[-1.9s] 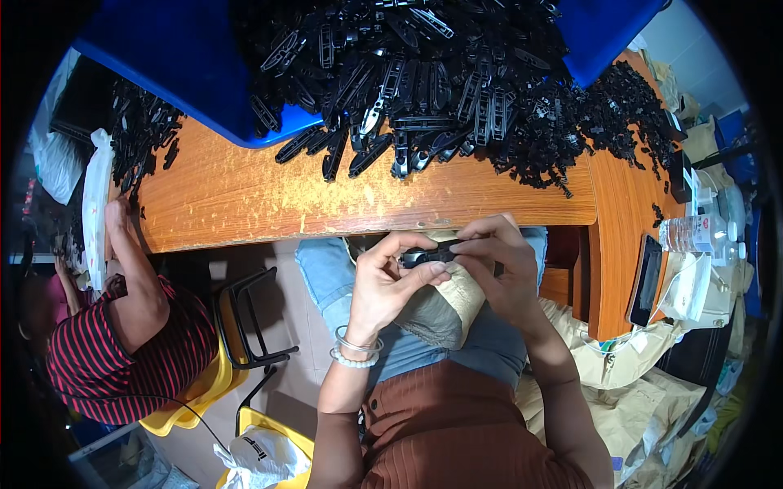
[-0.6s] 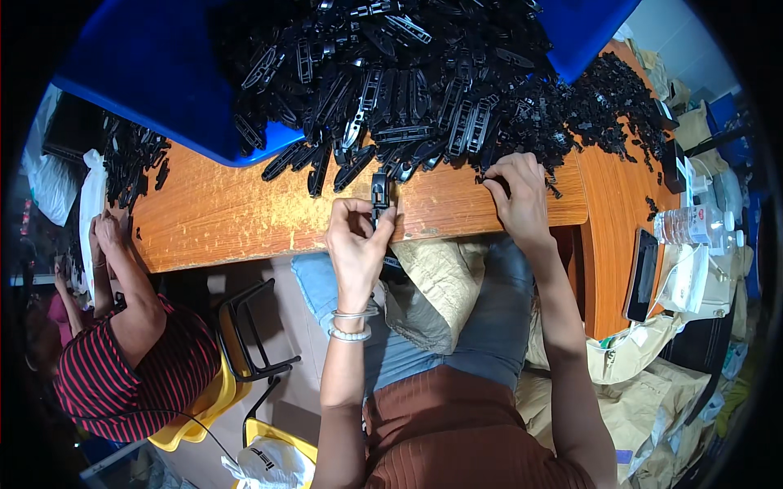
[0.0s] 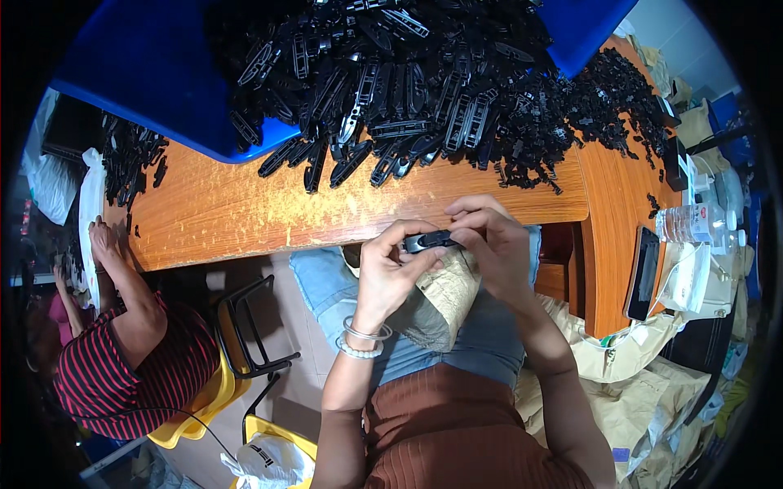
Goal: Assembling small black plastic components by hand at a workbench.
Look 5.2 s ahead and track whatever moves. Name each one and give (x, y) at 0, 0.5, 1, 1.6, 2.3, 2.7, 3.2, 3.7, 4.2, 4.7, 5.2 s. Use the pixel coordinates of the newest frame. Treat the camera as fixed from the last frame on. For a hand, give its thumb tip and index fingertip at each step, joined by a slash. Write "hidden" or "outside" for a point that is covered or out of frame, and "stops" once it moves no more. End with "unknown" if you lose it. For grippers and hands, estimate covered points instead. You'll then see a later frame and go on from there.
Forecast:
beige woven sack: (438, 300) (438, 300) (434, 278) (455, 286) (459, 289) (459, 289) (459, 289) (459, 289) (459, 289) (424, 284) (452, 289)
long black plastic housing: hidden hidden hidden hidden hidden (467, 142) (456, 221) (462, 231) (448, 232) hidden hidden
small black plastic clip: hidden hidden hidden hidden hidden (510, 154) (478, 216) hidden hidden hidden hidden
left hand: (435, 251)/(429, 230) (429, 258)/(430, 243) (403, 316)/(398, 294) (448, 349)/(446, 340) (483, 137)/(469, 119) (473, 155)/(455, 141) (470, 233)/(460, 209) (469, 240)/(467, 220) (448, 245)/(450, 230) (366, 271)/(372, 257) (427, 359)/(417, 339)
right hand: (457, 230)/(455, 228) (447, 258)/(443, 238) (445, 307)/(443, 303) (515, 257)/(510, 236) (518, 156)/(514, 141) (523, 158)/(523, 152) (489, 220)/(487, 208) (490, 230)/(492, 225) (468, 245)/(466, 225) (446, 280)/(440, 264) (500, 261)/(502, 244)

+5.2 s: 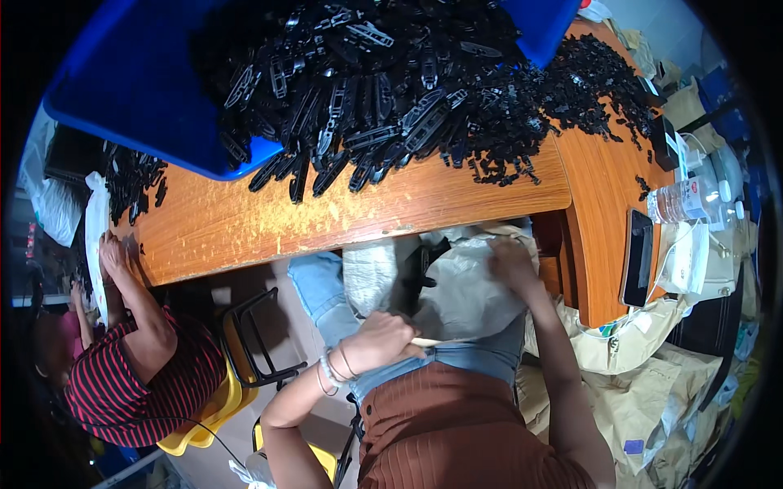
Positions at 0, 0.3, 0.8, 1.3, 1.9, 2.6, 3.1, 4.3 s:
long black plastic housing: hidden hidden hidden (413, 213) (427, 245) (434, 261) hidden hidden
small black plastic clip: hidden hidden hidden (470, 210) (441, 238) hidden hidden hidden
small black plastic clip: hidden hidden hidden hidden hidden hidden (467, 177) (442, 239)
left hand: (421, 358)/(410, 339) (444, 265)/(446, 257) (423, 140)/(416, 124) (422, 217)/(407, 204) (437, 255)/(433, 233) (429, 264)/(434, 258) (414, 136)/(410, 121) (438, 256)/(434, 235)
right hand: (492, 258)/(494, 241) (492, 241)/(490, 236) (495, 195)/(495, 187) (484, 212)/(477, 199) (457, 241)/(452, 230) (457, 269)/(450, 255) (478, 183)/(477, 177) (460, 243)/(453, 230)

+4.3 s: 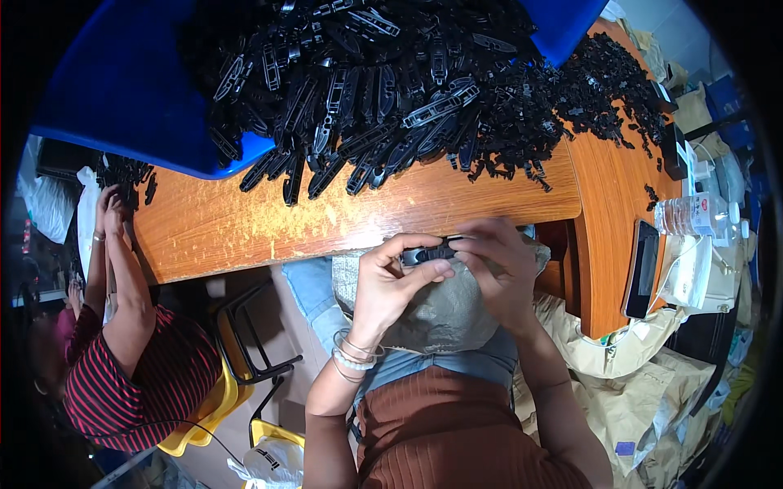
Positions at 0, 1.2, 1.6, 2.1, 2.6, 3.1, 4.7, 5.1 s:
long black plastic housing: hidden (432, 151) (431, 227) (437, 240) (439, 250) (438, 295) hidden hidden
small black plastic clip: hidden (481, 169) (447, 223) hidden hidden hidden hidden hidden
left hand: (442, 265)/(438, 243) (431, 169)/(418, 158) (438, 237)/(435, 213) (436, 251)/(437, 232) (443, 265)/(440, 247) (424, 222)/(419, 210) (449, 257)/(443, 236) (444, 261)/(441, 245)
right hand: (465, 253)/(459, 239) (491, 171)/(487, 165) (466, 223)/(460, 216) (461, 248)/(462, 228) (456, 266)/(454, 240) (466, 275)/(453, 267) (474, 250)/(468, 242) (465, 263)/(460, 238)

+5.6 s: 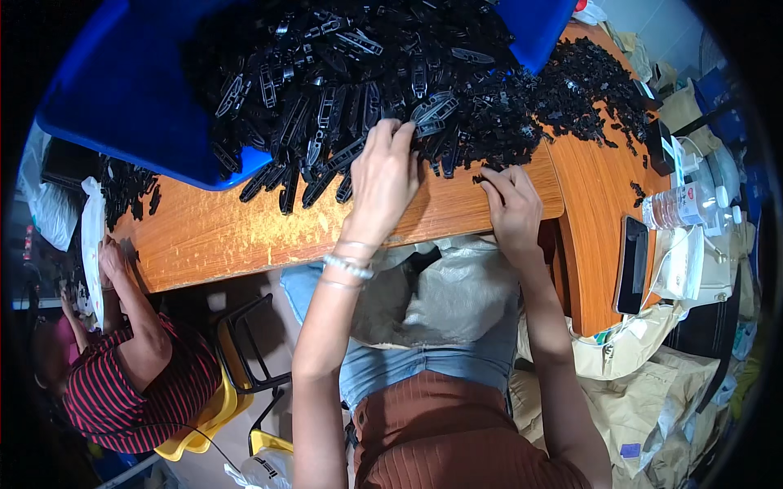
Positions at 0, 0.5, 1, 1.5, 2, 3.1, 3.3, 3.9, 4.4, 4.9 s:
long black plastic housing: hidden (429, 187) (428, 232) (424, 266) hidden hidden hidden hidden hidden hidden
long black plastic housing: hidden (397, 157) (397, 157) (397, 157) (401, 168) (422, 241) (418, 243) (433, 253) hidden hidden
small black plastic clip: (478, 178) (479, 192) (447, 231) hidden hidden hidden hidden hidden hidden hidden
small black plastic clip: hidden hidden hidden hidden (474, 181) (435, 237) hidden hidden hidden hidden
small black plastic clip: hidden hidden hidden hidden hidden hidden hidden hidden (472, 183) (440, 200)
left hand: (411, 157)/(412, 135) (432, 209)/(419, 186) (433, 243)/(428, 223) (419, 249)/(423, 245) (401, 183)/(389, 171) (431, 255)/(419, 232) (430, 253)/(415, 234) (426, 262)/(430, 253) (439, 148)/(431, 128) (424, 212)/(416, 195)
right hand: (484, 189)/(485, 180) (484, 204)/(483, 190) (460, 231)/(459, 223) (457, 257)/(453, 248) (487, 188)/(488, 182) (454, 241)/(446, 231) (449, 248)/(442, 234) (457, 261)/(455, 242) (484, 183)/(477, 173) (457, 203)/(460, 192)

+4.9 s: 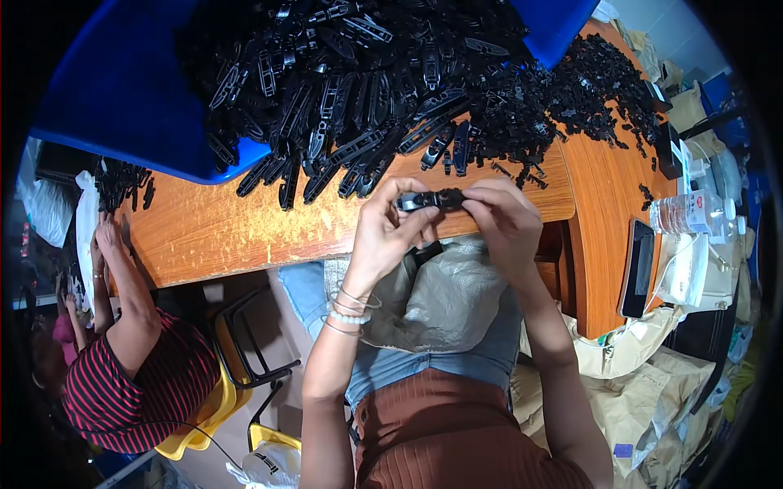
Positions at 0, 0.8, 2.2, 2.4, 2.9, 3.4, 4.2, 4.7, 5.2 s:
long black plastic housing: (429, 200) (443, 249) hidden hidden hidden hidden hidden hidden hidden
long black plastic housing: (438, 145) (438, 145) (429, 233) (433, 232) (434, 301) hidden hidden hidden hidden
long black plastic housing: (423, 134) (423, 134) (423, 134) (423, 134) (423, 134) (425, 184) (430, 238) (424, 238) (433, 278)
left hand: (435, 210)/(426, 192) (434, 238)/(441, 231) (440, 243)/(434, 223) (436, 246)/(433, 226) (428, 184)/(428, 174) (417, 193)/(403, 179) (429, 243)/(417, 203) (433, 246)/(424, 226) (428, 216)/(435, 216)
right hand: (469, 202)/(473, 191) (471, 246)/(467, 231) (463, 238)/(453, 225) (457, 247)/(452, 223) (450, 213)/(443, 198) (448, 182)/(450, 175) (455, 225)/(446, 213) (461, 236)/(457, 222) (468, 245)/(463, 239)

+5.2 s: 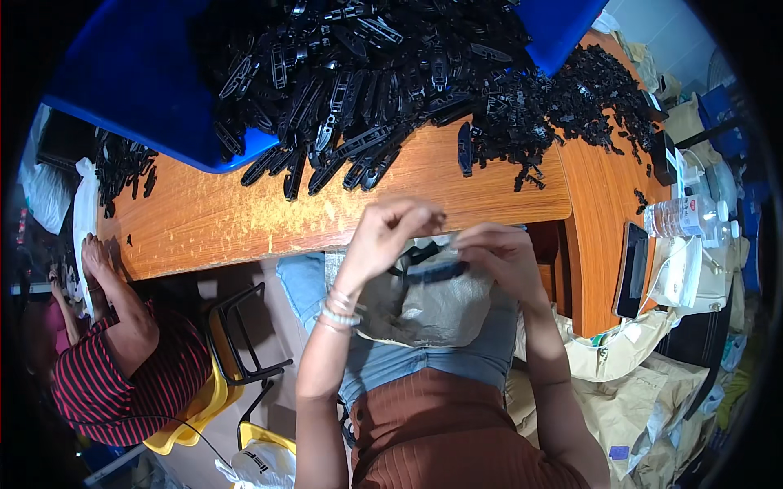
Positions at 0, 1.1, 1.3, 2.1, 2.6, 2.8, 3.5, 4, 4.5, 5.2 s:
long black plastic housing: (465, 148) (426, 162) (418, 182) (420, 230) (410, 236) (403, 233) (417, 313) hidden hidden hidden
long black plastic housing: hidden hidden hidden hidden hidden hidden hidden hidden (406, 197) (424, 225)
small black plastic clip: hidden hidden (465, 163) (433, 223) hidden hidden hidden hidden hidden hidden
small black plastic clip: hidden hidden hidden hidden hidden hidden hidden (459, 162) (453, 189) (438, 222)
left hand: (432, 211)/(438, 212) (427, 173)/(408, 162) (418, 190)/(405, 178) (427, 243)/(420, 220) (421, 243)/(416, 227) (416, 242)/(411, 225) (391, 185)/(384, 172) (385, 154)/(372, 138) (410, 206)/(398, 195) (431, 237)/(425, 215)
right hand: (470, 241)/(465, 235) (482, 163)/(482, 153) (481, 168)/(477, 156) (453, 222)/(449, 214) (446, 231)/(447, 227) (438, 233)/(437, 220) (464, 185)/(468, 175) (464, 169)/(469, 153) (466, 184)/(454, 175) (451, 221)/(446, 210)

